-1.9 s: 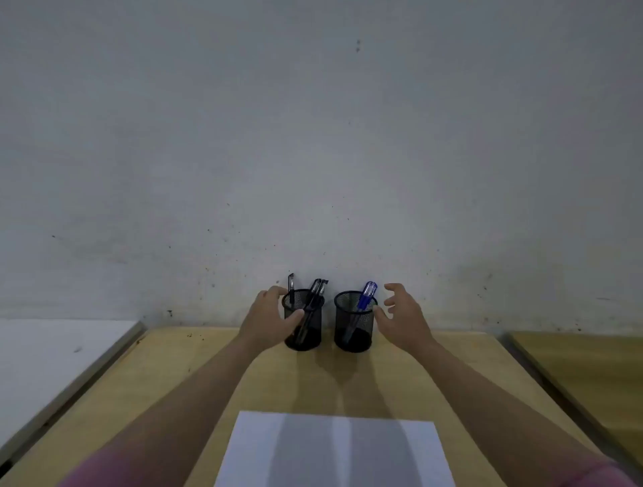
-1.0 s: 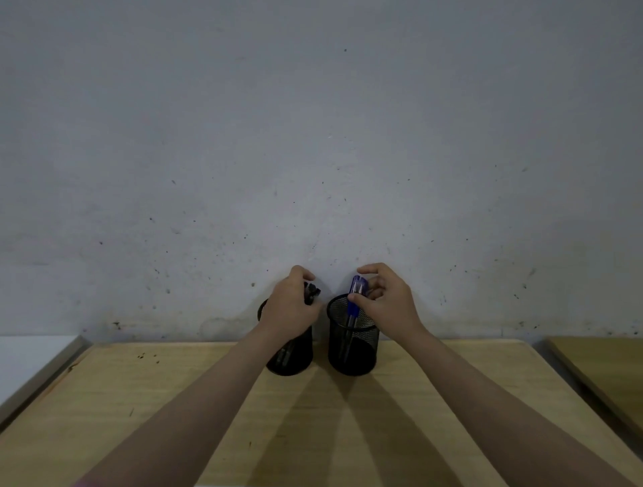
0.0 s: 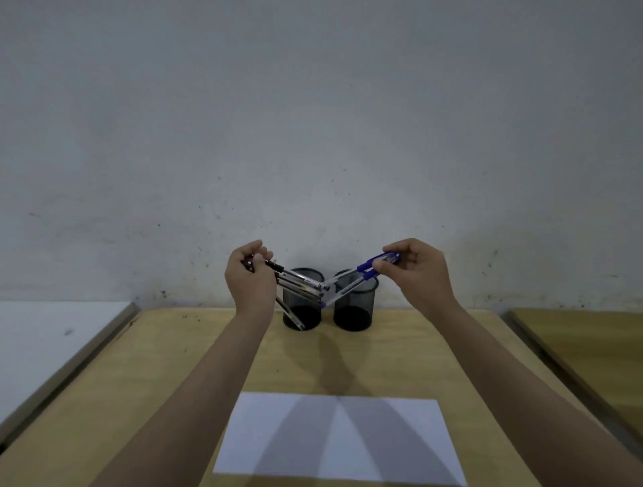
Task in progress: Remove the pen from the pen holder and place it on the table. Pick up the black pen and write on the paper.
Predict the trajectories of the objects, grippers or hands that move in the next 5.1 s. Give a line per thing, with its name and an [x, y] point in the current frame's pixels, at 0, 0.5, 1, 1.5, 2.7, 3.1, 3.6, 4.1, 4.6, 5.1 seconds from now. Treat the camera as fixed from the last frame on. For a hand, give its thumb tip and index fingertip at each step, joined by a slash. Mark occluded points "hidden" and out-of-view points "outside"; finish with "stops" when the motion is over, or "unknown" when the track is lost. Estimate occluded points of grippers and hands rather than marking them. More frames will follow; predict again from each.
black gel pen: [284, 309] [289, 352] [302, 365] [275, 384] [343, 360] [345, 379] [400, 376] [365, 384] [343, 373] [277, 376]
black gel pen: [291, 288] [292, 338] [300, 349] [285, 349] stops
black gel pen: [289, 282] [290, 332] [304, 344] [293, 347] stops
black gel pen with white label: [289, 274] [291, 328] [312, 333] [306, 333] stops
pair of blue pens: [360, 275] [354, 338] stops
pen cap with black clip: hidden hidden hidden [244, 383] [288, 384] [284, 393] [206, 363] [231, 376] stops
left hand: [254, 257]/[259, 245] [261, 314]/[252, 305] [277, 323]/[268, 315] [242, 437]/[249, 396] [292, 388]/[294, 359] [272, 392]/[283, 366] [206, 367]/[205, 353] [227, 374]/[222, 352] [229, 453]/[241, 408] [233, 456]/[242, 409]
right hand: [375, 264]/[384, 254] [366, 337]/[378, 334] [359, 343]/[360, 337] [301, 385]/[302, 381] [313, 362]/[308, 364] [317, 382]/[309, 375] [375, 364]/[365, 365] [332, 382]/[332, 381] [312, 376]/[312, 378] [250, 378]/[260, 385]

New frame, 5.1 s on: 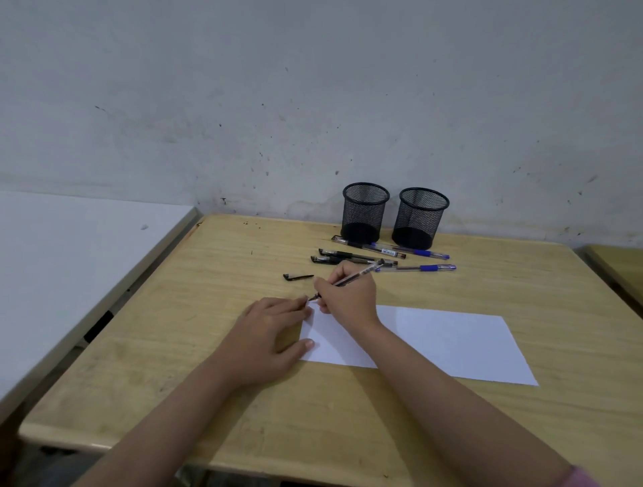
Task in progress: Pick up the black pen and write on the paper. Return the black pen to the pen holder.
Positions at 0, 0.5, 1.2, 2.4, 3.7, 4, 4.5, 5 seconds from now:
black gel pen: [347, 280] [347, 280] [347, 281] [362, 275] [453, 263] [511, 285] [586, 322] [517, 207]
pen cap with black clip: [298, 277] [298, 277] [298, 277] [299, 276] [391, 265] [441, 281] [521, 308] [512, 162]
left hand: [311, 339]/[313, 304] [310, 341]/[310, 303] [310, 341]/[310, 304] [295, 281]/[299, 263] [376, 265]/[395, 260] [422, 275]/[443, 272] [506, 298]/[524, 300] [408, 211]/[392, 191]
right hand: [319, 279]/[331, 285] [323, 280]/[332, 287] [325, 284]/[334, 288] [326, 265]/[340, 271] [413, 253]/[417, 260] [464, 268]/[457, 280] [544, 313]/[545, 298] [502, 194]/[511, 147]

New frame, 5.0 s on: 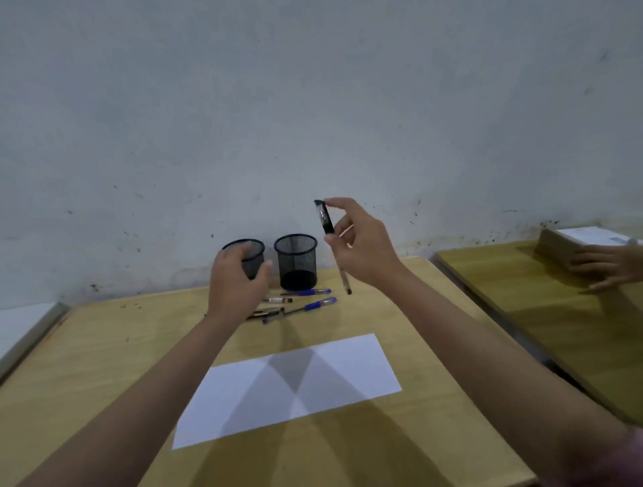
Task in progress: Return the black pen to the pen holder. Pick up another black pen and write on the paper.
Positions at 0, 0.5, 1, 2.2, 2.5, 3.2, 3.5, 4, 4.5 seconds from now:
black gel pen: [334, 246] [262, 231] [250, 262] stops
black gel pen: [235, 321] [235, 321] [235, 321] [225, 316] [224, 310] [234, 288] [241, 276] [310, 246] [290, 275]
pen cap with black clip: [321, 212] [266, 210] hidden [261, 244] stops
pen cap with black clip: hidden hidden hidden [195, 321] [192, 315] [194, 316] [202, 303] [148, 358] [191, 355]
left hand: [268, 262]/[253, 247] [246, 249]/[231, 265] [240, 253]/[223, 259] [182, 341]/[165, 315] [188, 319]/[186, 312] [194, 319]/[199, 318] [197, 306]/[201, 311] [146, 364]/[150, 367] [193, 357]/[189, 348]
right hand: [330, 235]/[325, 199] [263, 217]/[267, 207] [259, 243]/[261, 247] [214, 312]/[218, 312] [209, 307]/[212, 309] [218, 292]/[214, 299] [226, 280]/[216, 288] [297, 250]/[287, 255] [273, 280]/[262, 285]

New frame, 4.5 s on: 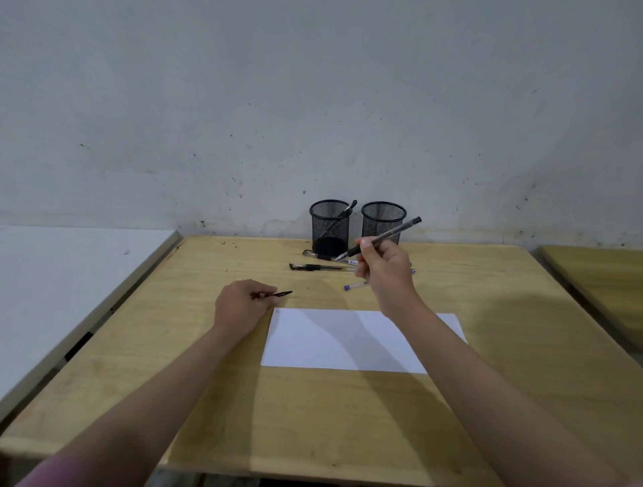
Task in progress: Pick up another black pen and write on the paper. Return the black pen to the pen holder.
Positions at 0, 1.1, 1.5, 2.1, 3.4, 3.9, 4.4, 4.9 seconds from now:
black gel pen: [379, 239] [324, 292] [318, 288] [321, 288] [339, 287] [347, 272] [362, 267] [391, 266]
pen cap with black clip: [277, 294] [276, 298] [276, 298] [276, 298] [279, 298] [282, 289] [308, 273] [340, 268]
left hand: [279, 296]/[276, 288] [269, 348]/[273, 308] [270, 347]/[276, 309] [270, 348]/[276, 310] [275, 313]/[276, 298] [281, 288]/[281, 282] [309, 278]/[310, 266] [344, 274]/[348, 262]
right hand: [363, 240]/[353, 243] [295, 293]/[305, 297] [294, 292]/[302, 295] [298, 294]/[306, 296] [302, 273]/[319, 283] [314, 263]/[317, 263] [334, 271]/[339, 266] [359, 268]/[364, 265]

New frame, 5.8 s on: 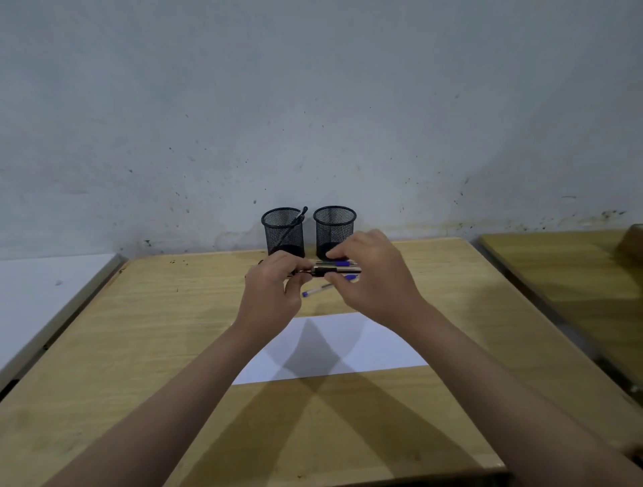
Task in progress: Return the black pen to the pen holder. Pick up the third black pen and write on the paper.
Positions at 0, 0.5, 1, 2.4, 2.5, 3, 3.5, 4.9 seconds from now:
black gel pen: [347, 270] [438, 287] outside hidden hidden hidden hidden hidden
black gel pen: [283, 276] [283, 276] [283, 276] [283, 276] [283, 276] [283, 276] [276, 282] [365, 228]
pen cap with black clip: [306, 271] [404, 276] outside hidden hidden hidden hidden hidden
pen cap with black clip: [254, 278] [254, 278] [254, 278] [254, 278] [254, 278] [254, 278] [250, 286] [177, 277]
left hand: [303, 273]/[311, 265] [396, 299]/[389, 264] outside [415, 320]/[414, 300] [362, 305]/[362, 284] [211, 325]/[205, 307] [204, 326]/[200, 312] [178, 284]/[181, 281]
right hand: [330, 274]/[329, 260] [434, 289]/[430, 280] outside [461, 320]/[462, 306] [410, 308]/[409, 297] [282, 281]/[279, 274] [271, 280]/[263, 279] [330, 219]/[322, 226]

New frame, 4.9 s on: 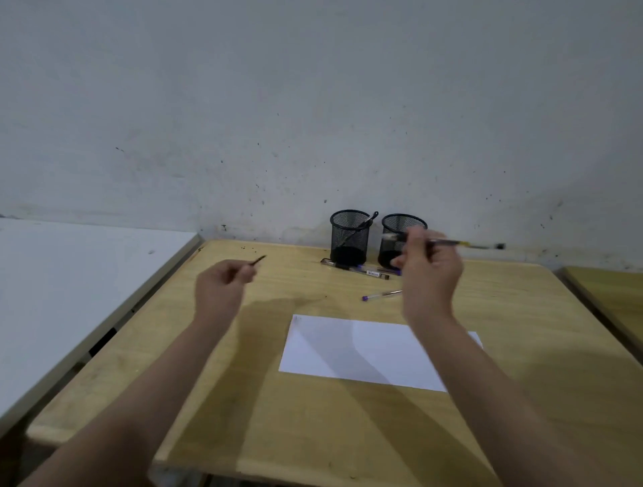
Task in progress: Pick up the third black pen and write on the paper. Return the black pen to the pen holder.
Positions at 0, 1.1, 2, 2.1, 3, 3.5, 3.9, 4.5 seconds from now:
black gel pen: [442, 242] [377, 287] [341, 303] [343, 302] [346, 302] [362, 299] [356, 287] [367, 269]
pen cap with black clip: [254, 263] [287, 302] [287, 302] [287, 302] [287, 302] [291, 301] [296, 302] [326, 281]
left hand: [253, 270]/[258, 268] [302, 351]/[303, 314] [302, 352]/[297, 315] [302, 353]/[297, 314] [301, 352]/[297, 314] [292, 323]/[289, 306] [285, 302]/[296, 296] [324, 284]/[330, 277]
right hand: [410, 228]/[402, 234] [344, 286]/[344, 290] [315, 303]/[324, 308] [314, 303]/[323, 308] [320, 303]/[330, 307] [326, 287]/[337, 295] [330, 280]/[337, 279] [353, 264]/[353, 267]

